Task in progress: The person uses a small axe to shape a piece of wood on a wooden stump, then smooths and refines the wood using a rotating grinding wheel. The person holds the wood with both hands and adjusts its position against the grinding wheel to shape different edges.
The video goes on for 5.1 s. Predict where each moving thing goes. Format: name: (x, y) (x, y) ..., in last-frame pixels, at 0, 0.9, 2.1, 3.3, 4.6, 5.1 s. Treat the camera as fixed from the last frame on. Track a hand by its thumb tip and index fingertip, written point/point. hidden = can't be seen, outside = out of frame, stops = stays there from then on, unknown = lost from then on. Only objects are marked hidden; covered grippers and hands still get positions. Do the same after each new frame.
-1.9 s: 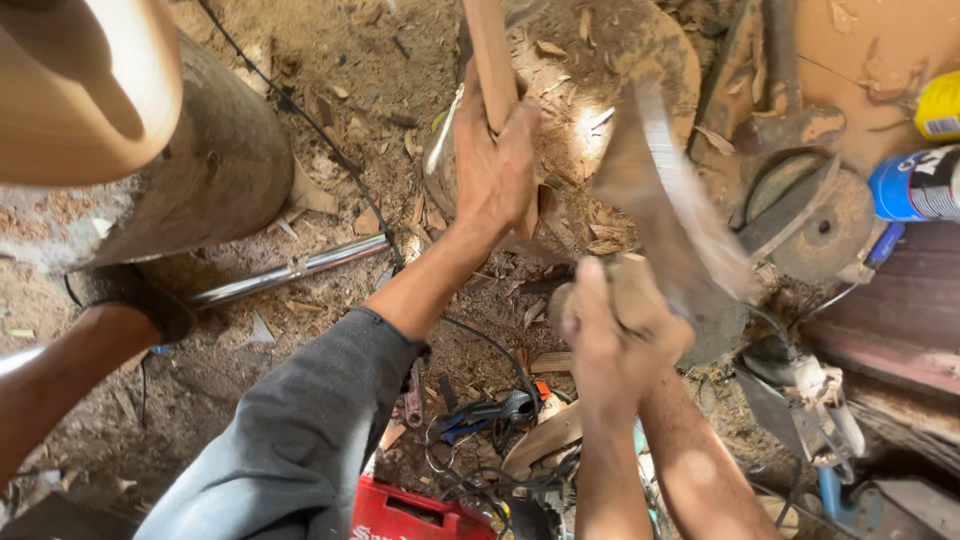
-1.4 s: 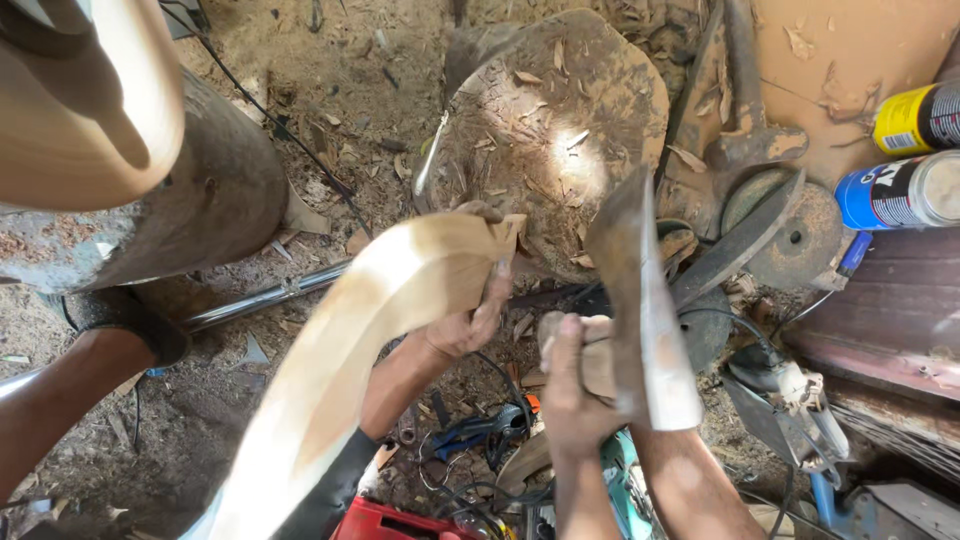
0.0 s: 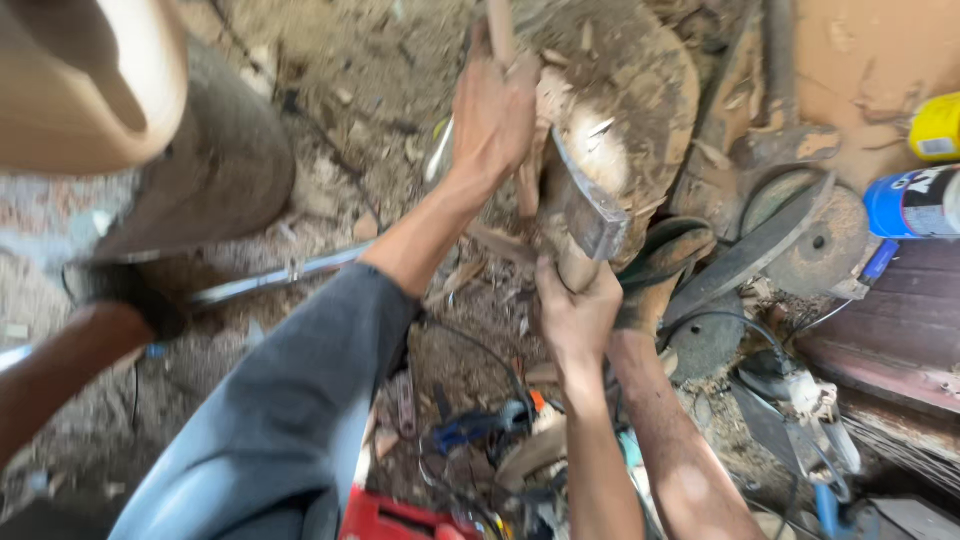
small axe with wooden handle: (588, 225) (664, 232) (634, 247) (674, 231) (664, 245) (627, 229)
curved carved piece of wood: (506, 52) (498, 66) (502, 48) (450, 101) (492, 73) (513, 61)
left hand: (535, 45)/(491, 14) (518, 92)/(460, 32) (520, 69)/(489, 25) (508, 165)/(500, 145) (531, 89)/(484, 59) (528, 85)/(486, 30)
right hand: (552, 251)/(564, 251) (565, 255)/(556, 285) (561, 260)/(562, 273) (596, 285)/(593, 302) (594, 273)/(602, 282) (563, 264)/(563, 293)

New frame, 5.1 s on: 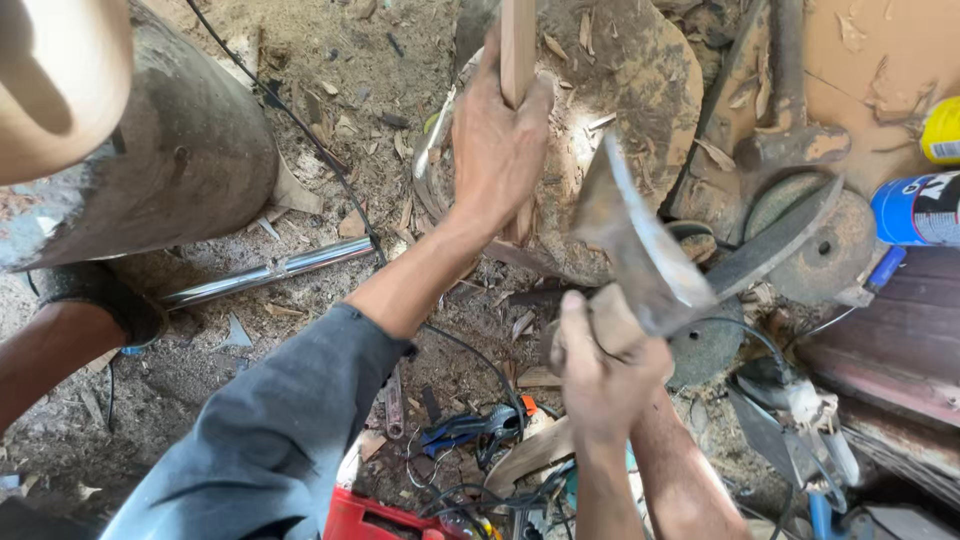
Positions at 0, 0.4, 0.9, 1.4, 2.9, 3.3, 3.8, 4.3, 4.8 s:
small axe with wooden handle: (638, 255) (616, 243) (594, 252) (628, 255) (666, 289) (638, 277) (556, 247) (561, 241) (635, 292)
curved carved piece of wood: (518, 67) (506, 82) (519, 96) (496, 94) (473, 67) (510, 74) (510, 87) (473, 66) (498, 90)
left hand: (533, 94)/(489, 33) (546, 89)/(507, 42) (544, 122)/(512, 75) (544, 137)/(516, 98) (509, 118)/(460, 63) (542, 106)/(486, 24) (551, 135)/(518, 70) (537, 197)/(527, 172) (539, 204)/(523, 165)
right hand: (568, 289)/(568, 320) (555, 284)/(554, 300) (547, 285)/(545, 310) (556, 293)/(560, 299) (578, 311)/(573, 330) (566, 289)/(563, 294) (530, 285)/(544, 281) (525, 292)/(539, 283) (563, 315)/(572, 324)

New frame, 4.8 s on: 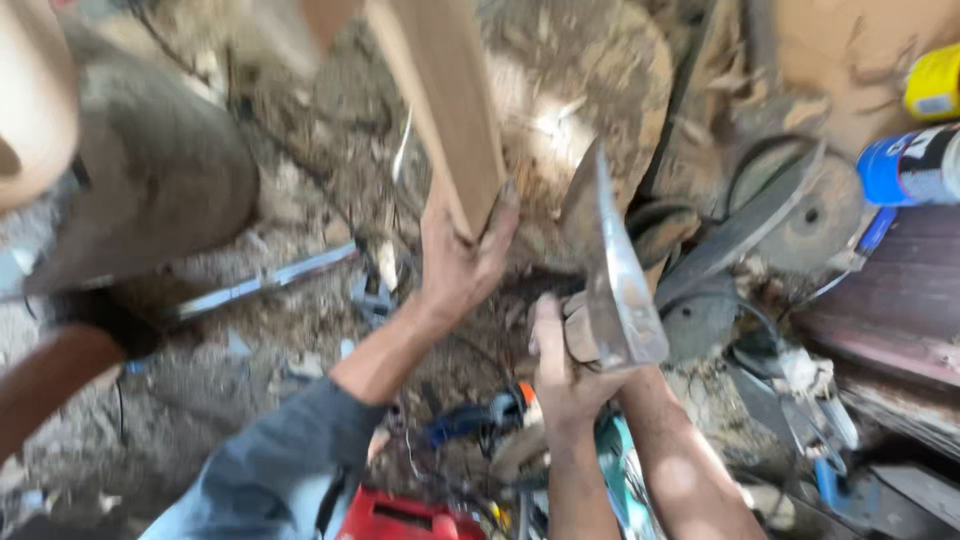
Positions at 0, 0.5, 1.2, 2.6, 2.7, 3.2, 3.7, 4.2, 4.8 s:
small axe with wooden handle: (612, 285) (585, 274) (505, 183) (464, 323) stops
curved carved piece of wood: (447, 105) (379, 101) (348, 236) (239, 350) (249, 351) (246, 352) (246, 351) (257, 324) (272, 335)
left hand: (502, 210)/(482, 174) (491, 210)/(477, 190) (279, 182)/(351, 192) (330, 425)/(286, 333) (338, 419)/(282, 314) (345, 412)/(288, 303) (337, 422)/(287, 314) (335, 404)/(276, 288) (328, 411)/(293, 305)
right hand: (543, 315)/(554, 323) (532, 300)/(538, 314) (500, 264)/(516, 211) (139, 352)/(159, 249) (150, 337)/(164, 249) (124, 337)/(127, 249) (141, 317)/(135, 246) (174, 252)/(164, 179) (190, 299)/(190, 231)

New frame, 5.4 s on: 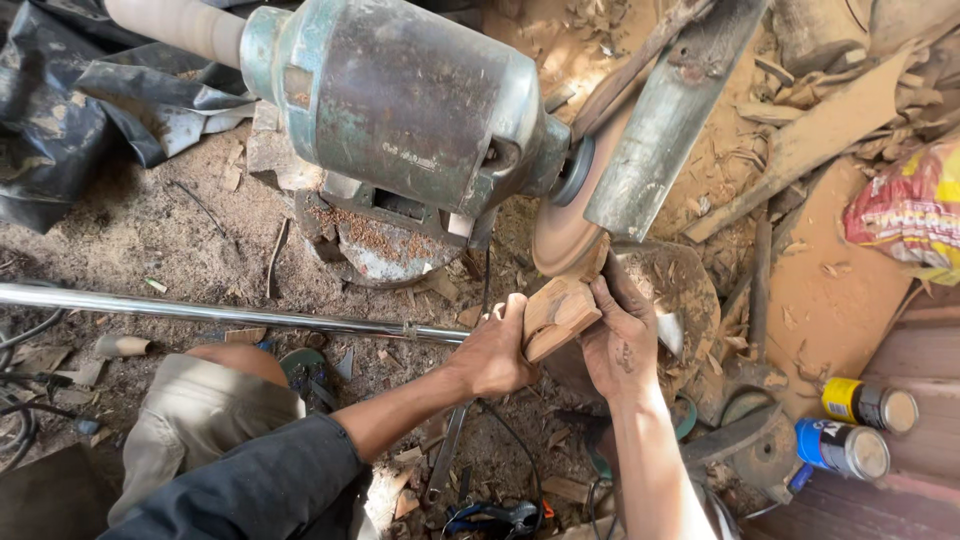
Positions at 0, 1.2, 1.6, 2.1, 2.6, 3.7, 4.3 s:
curved carved piece of wood: (561, 310) (538, 300) (530, 302) (522, 308) (524, 315) (561, 306) (561, 291)
left hand: (524, 366)/(523, 317) (517, 359)/(512, 303) (513, 362)/(504, 307) (503, 366)/(497, 310) (482, 368)/(481, 303) (528, 372)/(518, 319) (544, 344)/(535, 292)
right hand: (601, 275)/(600, 239) (575, 261)/(574, 231) (566, 265)/(567, 235) (557, 277)/(560, 247) (560, 298)/(559, 265) (614, 279)/(597, 250) (616, 255)/(597, 227)

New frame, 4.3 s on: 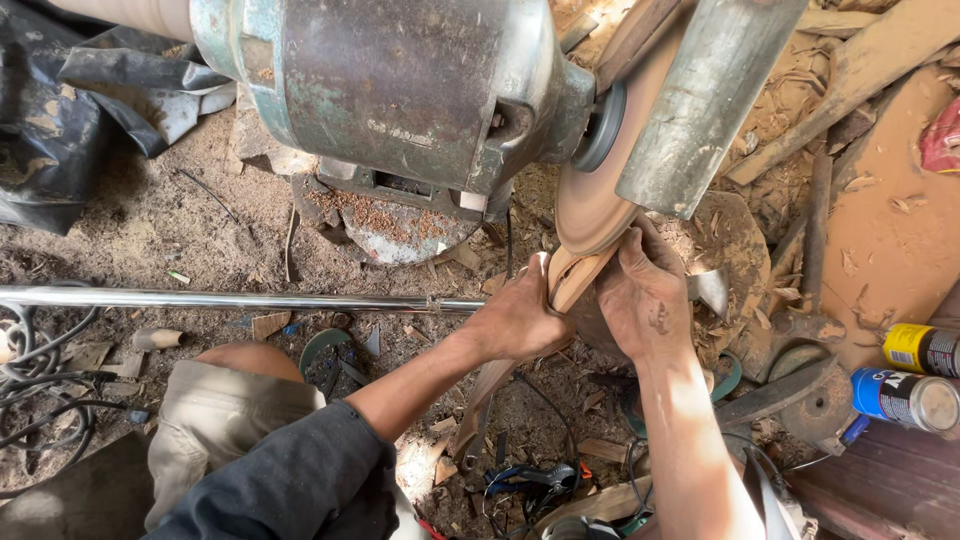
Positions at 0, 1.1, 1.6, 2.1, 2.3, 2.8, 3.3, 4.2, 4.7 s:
left hand: (558, 333)/(546, 273) (550, 329)/(544, 298) (541, 331)/(557, 282) (550, 318)/(571, 278) (551, 317)/(571, 283) (554, 315)/(571, 275) (546, 312)/(543, 282) (534, 319)/(544, 265) (533, 320)/(537, 266)
right hand: (637, 235)/(614, 201) (623, 232)/(608, 202) (606, 264)/(623, 207) (596, 244)/(632, 190) (597, 239)/(635, 187) (601, 236)/(640, 178) (605, 243)/(614, 183) (608, 252)/(603, 204) (601, 254)/(596, 204)

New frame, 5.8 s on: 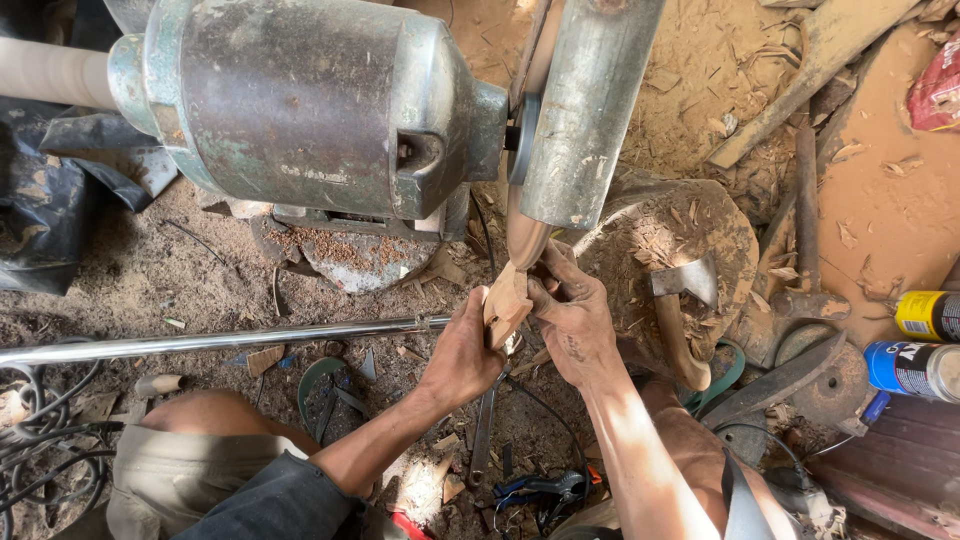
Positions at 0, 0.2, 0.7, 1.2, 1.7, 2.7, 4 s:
curved carved piece of wood: (507, 301) (505, 304) (502, 308) (510, 310) (528, 303) (514, 306) (495, 322)
left hand: (483, 354)/(477, 292) (480, 357)/(475, 296) (475, 364)/(478, 308) (471, 367)/(469, 310) (489, 373)/(476, 303) (493, 367)/(488, 301) (458, 377)/(463, 306)
right hand: (532, 290)/(534, 240) (529, 294)/(528, 248) (527, 299)/(522, 257) (539, 317)/(537, 263) (569, 304)/(566, 252) (541, 285)/(544, 235) (522, 311)/(526, 263)

